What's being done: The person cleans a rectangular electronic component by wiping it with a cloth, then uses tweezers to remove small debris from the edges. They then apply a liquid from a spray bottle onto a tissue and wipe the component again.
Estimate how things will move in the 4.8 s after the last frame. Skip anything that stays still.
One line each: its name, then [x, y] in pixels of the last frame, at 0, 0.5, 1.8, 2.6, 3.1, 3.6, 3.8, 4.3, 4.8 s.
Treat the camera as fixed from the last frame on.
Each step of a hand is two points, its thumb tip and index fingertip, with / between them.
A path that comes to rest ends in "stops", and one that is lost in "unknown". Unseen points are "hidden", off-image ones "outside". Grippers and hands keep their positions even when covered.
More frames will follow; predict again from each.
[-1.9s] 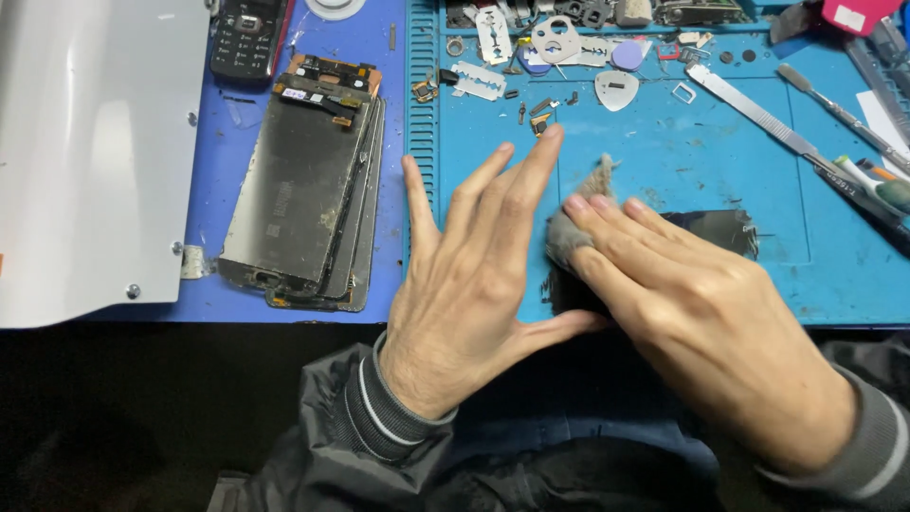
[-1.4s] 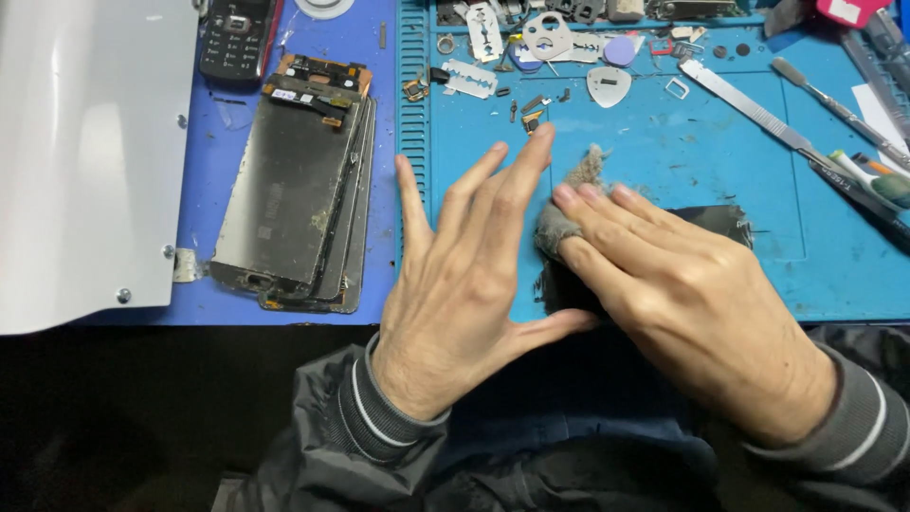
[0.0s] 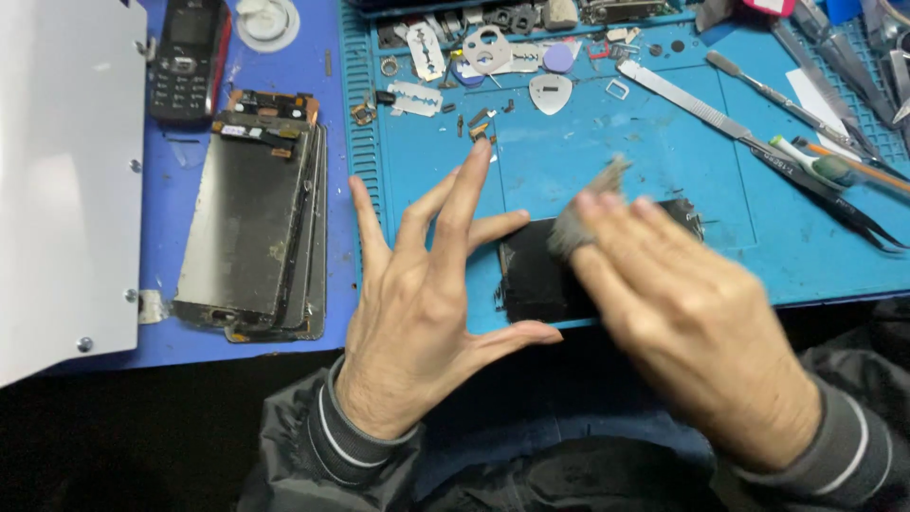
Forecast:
gray cleaning cloth: [580, 216] [565, 216] [603, 233] [562, 244] [617, 215] [610, 271] [628, 227] [607, 225] [668, 216]
left hand: [564, 344]/[476, 155] [560, 348]/[483, 165] [557, 348]/[486, 171] [560, 348]/[494, 166] [564, 350]/[486, 163] [565, 349]/[495, 164] stops
right hand: [601, 277]/[586, 234] [589, 286]/[567, 239] [641, 314]/[614, 258] [590, 323]/[569, 266] [659, 276]/[622, 225] [651, 351]/[614, 289] [653, 302]/[631, 243] [630, 313]/[610, 247] [679, 279]/[672, 236]

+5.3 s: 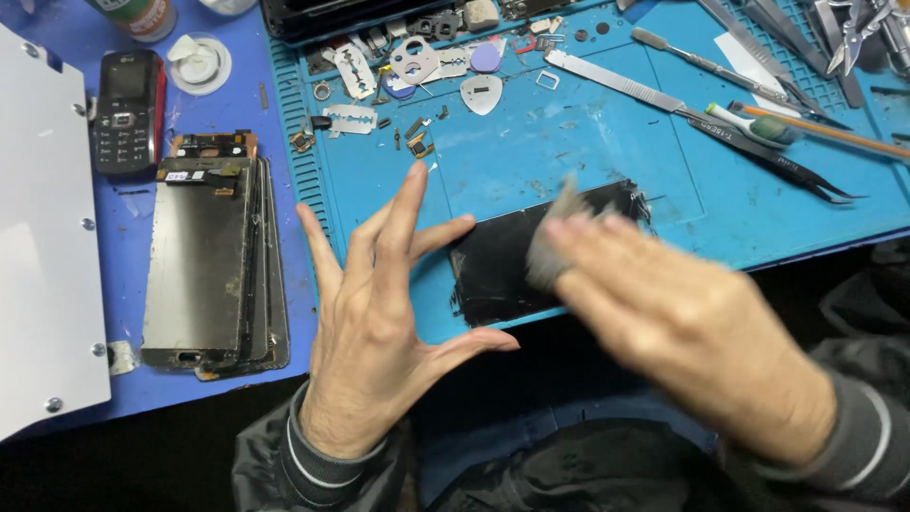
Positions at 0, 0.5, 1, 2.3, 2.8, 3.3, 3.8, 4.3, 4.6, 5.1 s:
gray cleaning cloth: [555, 239] [585, 273] [640, 248] [604, 249] [496, 290] [474, 305] [441, 288] [462, 291] [491, 251] [476, 281]
left hand: [522, 350]/[413, 176] [521, 348]/[411, 174] [525, 343]/[417, 175] [523, 352]/[416, 176] [495, 360]/[405, 189] [490, 346]/[430, 203] [479, 350]/[378, 187] [476, 349]/[365, 177] [489, 359]/[380, 175] [515, 362]/[402, 196]
right hand: [595, 298]/[569, 262] [620, 341]/[593, 296] [685, 335]/[647, 263] [625, 320]/[612, 278] [525, 363]/[501, 316] [518, 383]/[482, 330] [480, 366]/[451, 316] [504, 369]/[471, 320] [525, 330]/[502, 285] [531, 335]/[476, 293]

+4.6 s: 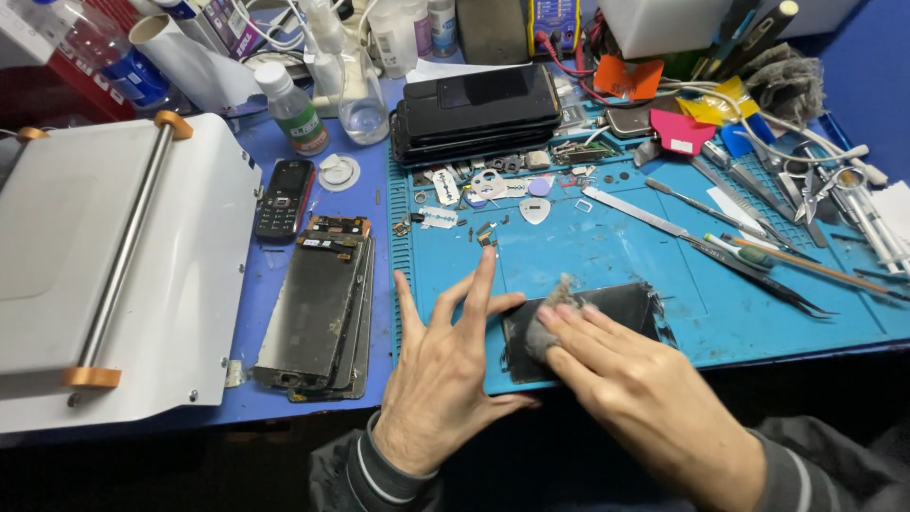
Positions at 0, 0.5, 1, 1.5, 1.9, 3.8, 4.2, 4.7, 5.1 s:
gray cleaning cloth: [549, 320] [534, 342] [511, 352] [509, 344] [541, 320] [885, 216] hidden hidden hidden
flat-handled metal scalpel: [644, 216] [644, 216] [644, 216] [644, 216] [644, 216] [644, 216] [653, 231] [533, 237] [544, 258]
left hand: [535, 415]/[487, 252] [555, 424]/[490, 271] [547, 406]/[488, 273] [548, 423]/[490, 275] [555, 419]/[489, 275] [576, 426]/[488, 272] [573, 414]/[482, 278] [560, 418]/[475, 282] [575, 431]/[493, 283]
right hand: [570, 386]/[555, 346] [575, 391]/[534, 350] [542, 421]/[519, 378] [535, 402]/[514, 367] [594, 380]/[543, 349] [905, 235]/[892, 223] [690, 239]/[698, 240] [531, 256]/[519, 242] [538, 270]/[520, 239]

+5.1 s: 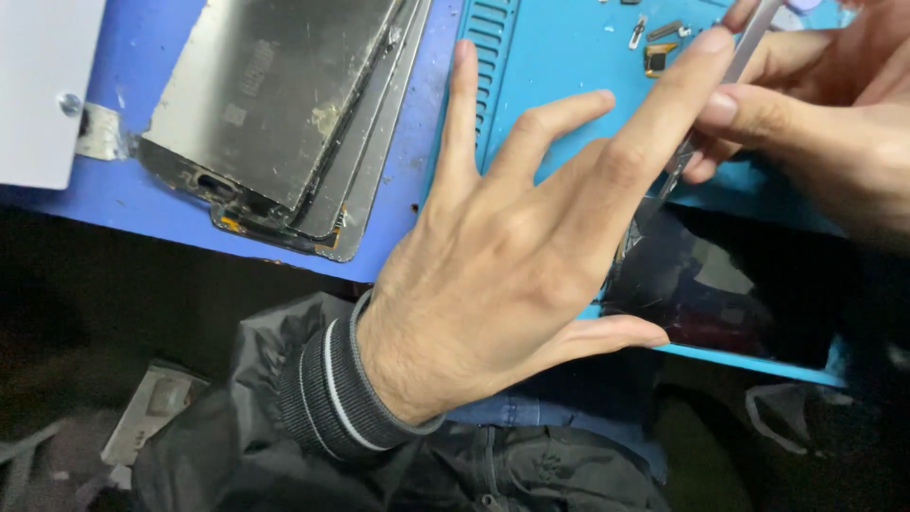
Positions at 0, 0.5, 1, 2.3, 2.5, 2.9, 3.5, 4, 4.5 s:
flat-handled metal scalpel: [728, 78] [738, 52] [712, 90] [681, 95] [684, 94] [695, 93] [702, 92] [702, 80] [700, 84]
left hand: [657, 363]/[697, 101] [669, 350]/[694, 103] [668, 332]/[633, 169] [649, 337]/[630, 189] [649, 340]/[631, 186] [650, 336]/[633, 187] [651, 341]/[623, 191] [652, 337]/[618, 190] [681, 333]/[645, 206]
right hand: [722, 99]/[720, 20] [712, 96]/[697, 100] [698, 107]/[698, 121] [677, 120]/[676, 107] [676, 119]/[676, 120] [688, 117]/[683, 118] [687, 121]/[668, 28] [687, 109]/[698, 67] [697, 115]/[721, 97]

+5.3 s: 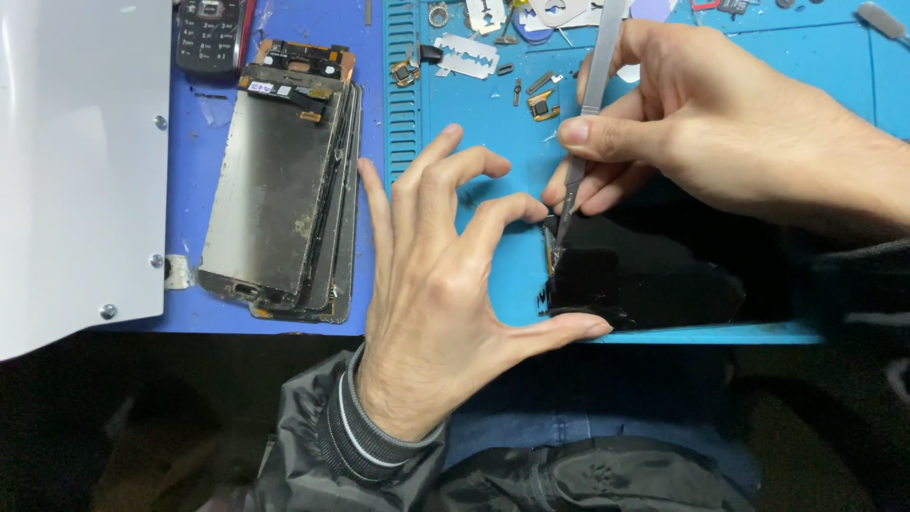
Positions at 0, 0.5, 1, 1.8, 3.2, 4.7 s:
flat-handled metal scalpel: [591, 102] [593, 100] [609, 97] [607, 86] [598, 96] [614, 114]
left hand: [605, 328]/[539, 226] [605, 332]/[536, 227] [591, 334]/[525, 227] [514, 240]/[506, 237] [562, 334]/[503, 216] [553, 328]/[491, 215]
right hand: [581, 129]/[578, 118] [576, 126]/[549, 84] [599, 110]/[598, 101] [595, 108]/[588, 80] [594, 78]/[596, 88] [592, 116]/[607, 126]

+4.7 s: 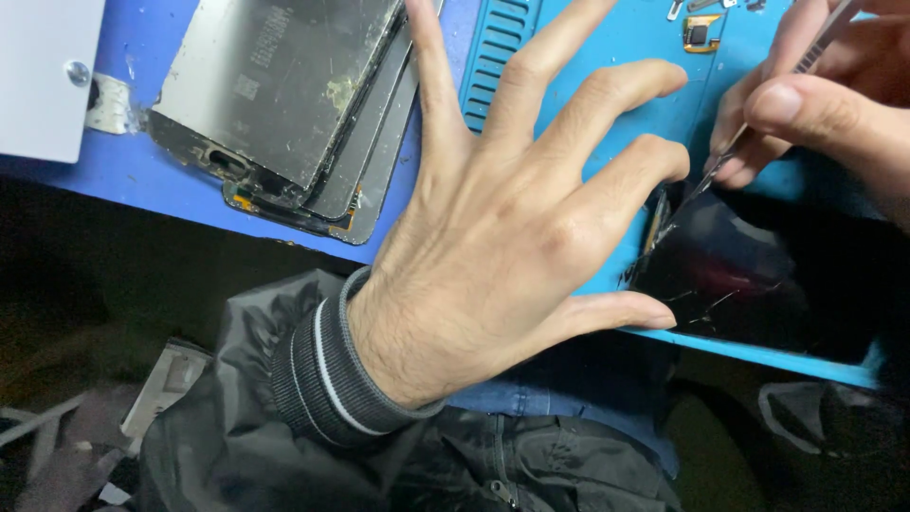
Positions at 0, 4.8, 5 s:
left hand: [668, 329]/[665, 172] [684, 182]/[726, 162] [678, 172]/[739, 133]
right hand: [756, 84]/[760, 102] outside outside

